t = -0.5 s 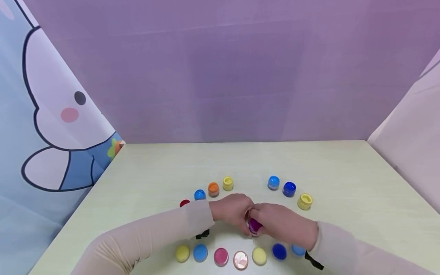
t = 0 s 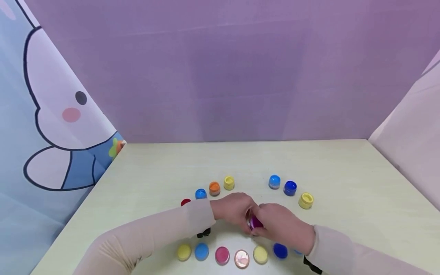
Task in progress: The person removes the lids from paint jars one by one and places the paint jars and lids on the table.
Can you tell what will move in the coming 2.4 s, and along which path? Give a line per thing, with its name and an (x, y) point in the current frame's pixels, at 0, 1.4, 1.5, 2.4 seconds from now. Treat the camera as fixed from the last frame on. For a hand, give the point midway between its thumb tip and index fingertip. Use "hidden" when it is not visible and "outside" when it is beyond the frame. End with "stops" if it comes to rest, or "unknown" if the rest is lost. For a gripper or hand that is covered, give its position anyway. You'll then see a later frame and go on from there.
purple jar lid: (256, 222) (257, 222) (257, 222) (299, 225)
right hand: (252, 228) (251, 226) (251, 227) (293, 232)

